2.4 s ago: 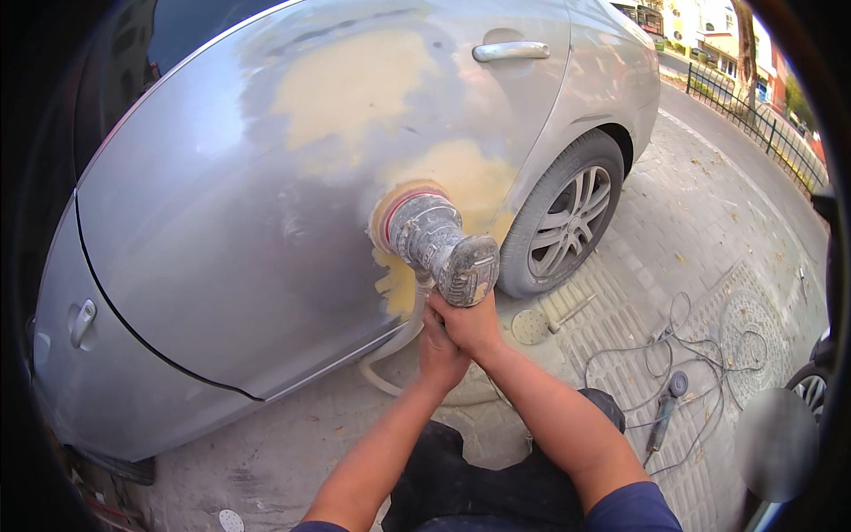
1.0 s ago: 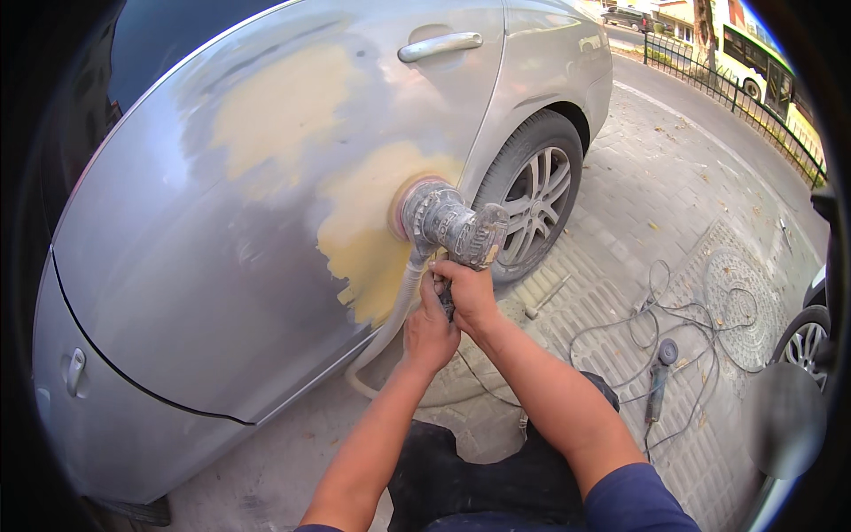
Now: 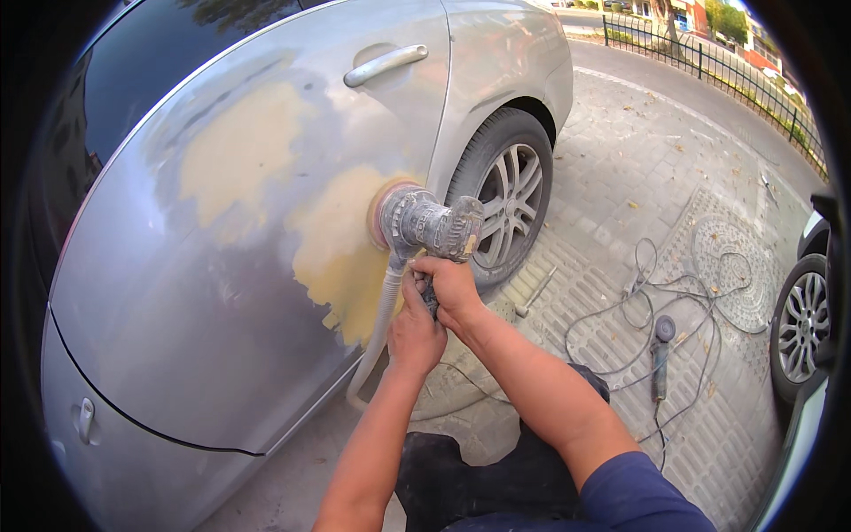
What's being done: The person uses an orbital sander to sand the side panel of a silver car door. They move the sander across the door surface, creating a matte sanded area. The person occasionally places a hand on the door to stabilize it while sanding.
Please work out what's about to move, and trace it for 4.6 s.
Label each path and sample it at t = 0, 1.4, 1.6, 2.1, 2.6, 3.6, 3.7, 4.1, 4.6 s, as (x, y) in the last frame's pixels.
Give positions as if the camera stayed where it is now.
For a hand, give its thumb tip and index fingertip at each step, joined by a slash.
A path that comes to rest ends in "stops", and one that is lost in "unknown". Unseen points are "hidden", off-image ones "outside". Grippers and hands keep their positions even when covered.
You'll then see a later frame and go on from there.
dusty grey orbital sander: (423, 223) (437, 225) (436, 217) (427, 207) (433, 209) (418, 243) (423, 241) (408, 255) (401, 273)
left hand: (439, 314)/(403, 270) (447, 312)/(423, 267) (443, 308)/(417, 262) (443, 301)/(413, 256) (452, 303)/(418, 259) (422, 333)/(395, 287) (429, 325)/(401, 278) (408, 347)/(385, 302) (397, 359)/(373, 314)
right hand: (413, 263)/(418, 264) (429, 259)/(432, 259) (429, 249)/(433, 250) (420, 245)/(424, 248) (426, 247)/(428, 247) (407, 280)/(411, 284) (410, 275)/(416, 279) (395, 293)/(399, 295) (386, 308)/(387, 312)

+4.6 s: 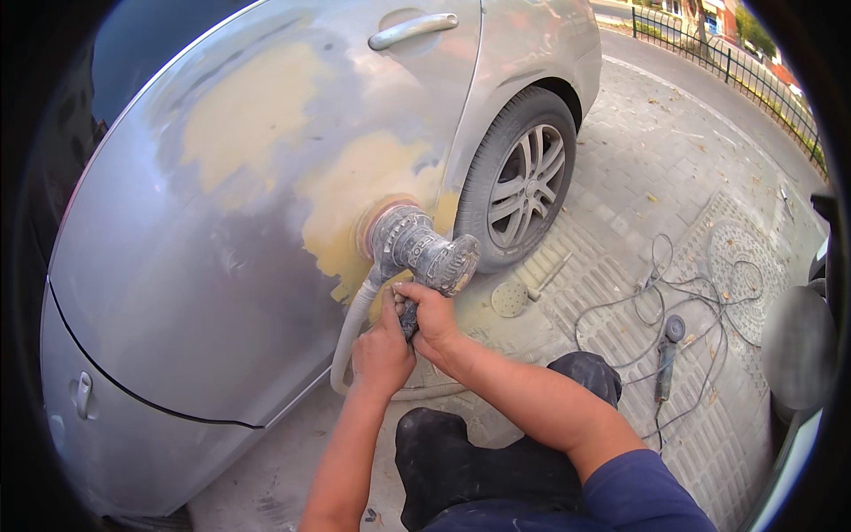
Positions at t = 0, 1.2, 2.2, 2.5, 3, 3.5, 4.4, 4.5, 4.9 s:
dusty grey orbital sander: (416, 247) (436, 248) (425, 259) (428, 259) (430, 261) (420, 263) (382, 294) (366, 306) (391, 290)
left hand: (406, 337)/(385, 289) (402, 326)/(394, 279) (391, 335)/(385, 287) (393, 335)/(388, 285) (394, 332)/(391, 284) (388, 336)/(379, 288) (374, 371)/(346, 333) (370, 380)/(333, 346) (380, 366)/(351, 331)
right hand: (399, 284)/(400, 287) (416, 273)/(419, 281) (407, 285)/(408, 291) (411, 282)/(412, 289) (413, 283)/(414, 290) (401, 291)/(402, 296) (366, 340)/(369, 339) (351, 357)/(354, 353) (372, 341)/(374, 336)

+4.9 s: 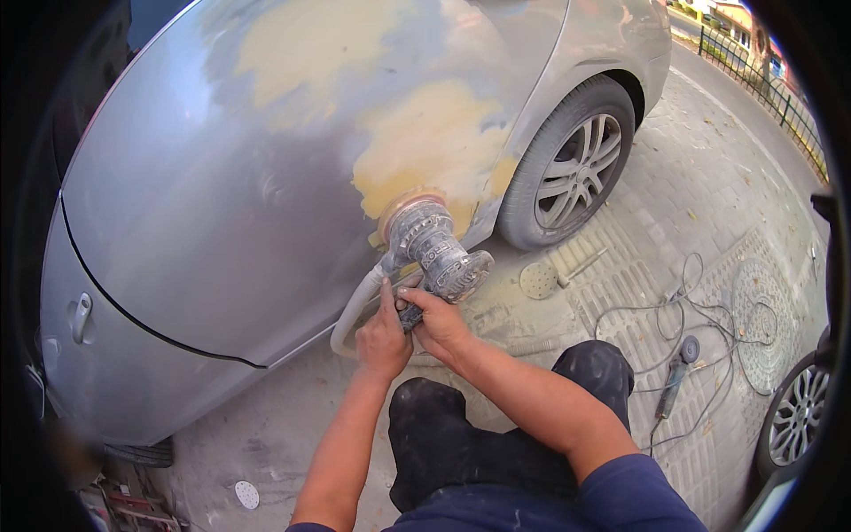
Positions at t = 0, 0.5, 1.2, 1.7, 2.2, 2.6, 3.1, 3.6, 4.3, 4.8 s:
dusty grey orbital sander: (431, 246) (404, 248) (402, 258) (404, 253) (404, 250) (406, 252) (401, 237) (394, 221) (413, 227) (416, 225)
left hand: (403, 323)/(380, 281) (407, 324)/(365, 289) (430, 325)/(383, 289) (439, 322)/(397, 289) (440, 320)/(399, 291) (441, 326)/(401, 298) (437, 317)/(390, 286) (438, 305)/(397, 283) (447, 310)/(407, 282) (451, 312)/(411, 285)
right hand: (402, 295)/(405, 290) (383, 307)/(387, 294) (393, 309)/(400, 287) (397, 305)/(404, 283) (398, 306)/(404, 284) (399, 308)/(404, 288) (393, 294)/(399, 275) (389, 284)/(393, 267) (406, 287)/(408, 281) (409, 286)/(411, 277)

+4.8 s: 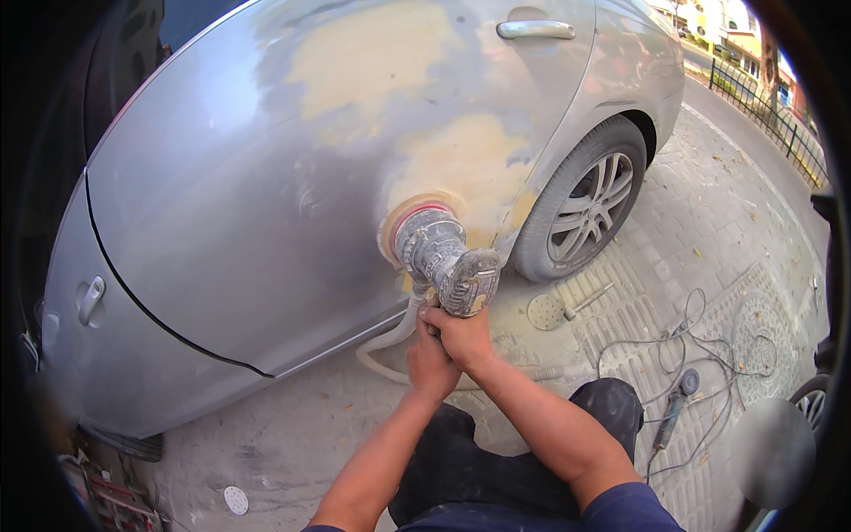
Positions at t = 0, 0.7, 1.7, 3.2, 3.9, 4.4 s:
dusty grey orbital sander: (437, 251) (452, 231) (470, 233) (474, 249) (473, 256) (466, 256)
left hand: (464, 337)/(428, 309) (461, 319)/(425, 280) (469, 319)/(431, 275) (456, 330)/(430, 287) (446, 336)/(425, 291) (441, 333)/(421, 290)
right hand: (428, 309)/(430, 301) (432, 289)/(437, 288) (446, 287)/(451, 284) (446, 295)/(451, 292) (441, 302)/(447, 298) (438, 301)/(444, 297)

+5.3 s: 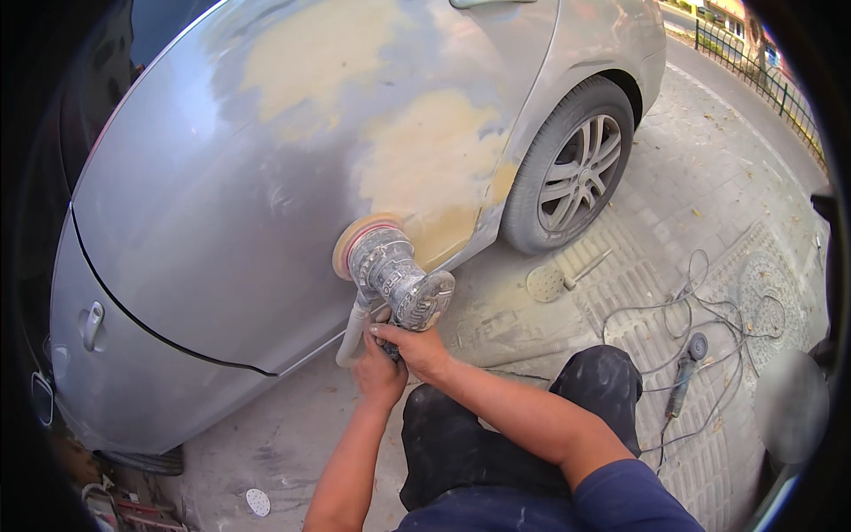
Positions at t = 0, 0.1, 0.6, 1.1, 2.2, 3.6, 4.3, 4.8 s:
dusty grey orbital sander: (392, 271) (400, 264) (382, 276) (385, 272) (400, 233) (469, 152) (512, 153) (492, 139)
left hand: (398, 349)/(362, 312) (402, 343)/(368, 304) (403, 346)/(369, 313) (410, 345)/(373, 313) (431, 318)/(382, 284) (494, 258)/(448, 217) (507, 256)/(478, 205) (503, 248)/(465, 201)
right hand: (378, 327)/(380, 321) (382, 320)/(384, 314) (371, 330)/(377, 321) (377, 329)/(379, 318) (386, 293)/(390, 278) (457, 212)/(461, 206) (496, 198)/(500, 199) (483, 196)/(488, 191)

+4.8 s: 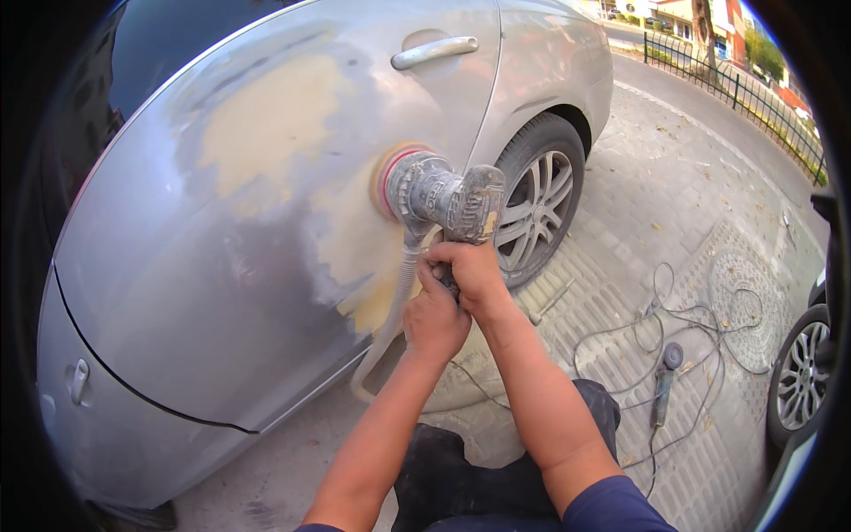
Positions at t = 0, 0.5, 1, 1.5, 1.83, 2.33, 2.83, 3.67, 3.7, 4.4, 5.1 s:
dusty grey orbital sander: (439, 196) (384, 203) (405, 194) (445, 200) (422, 276) (382, 328) (382, 326) (406, 303) (404, 305) (372, 332) (394, 315)
left hand: (460, 298)/(418, 257) (454, 293)/(396, 261) (453, 294)/(399, 261) (460, 303)/(423, 261) (407, 360)/(385, 319) (368, 405)/(352, 366) (368, 403)/(343, 352) (383, 383)/(360, 337) (384, 380)/(361, 335) (364, 408)/(335, 365) (378, 390)/(351, 347)
right hand: (434, 252)/(438, 247) (400, 264)/(404, 257) (406, 259)/(405, 252) (435, 254)/(438, 255) (399, 321)/(402, 319) (363, 370)/(367, 370) (363, 365)/(366, 366) (379, 347)/(383, 348) (380, 346)/(384, 347) (353, 375)/(358, 377) (372, 359)/(374, 358)

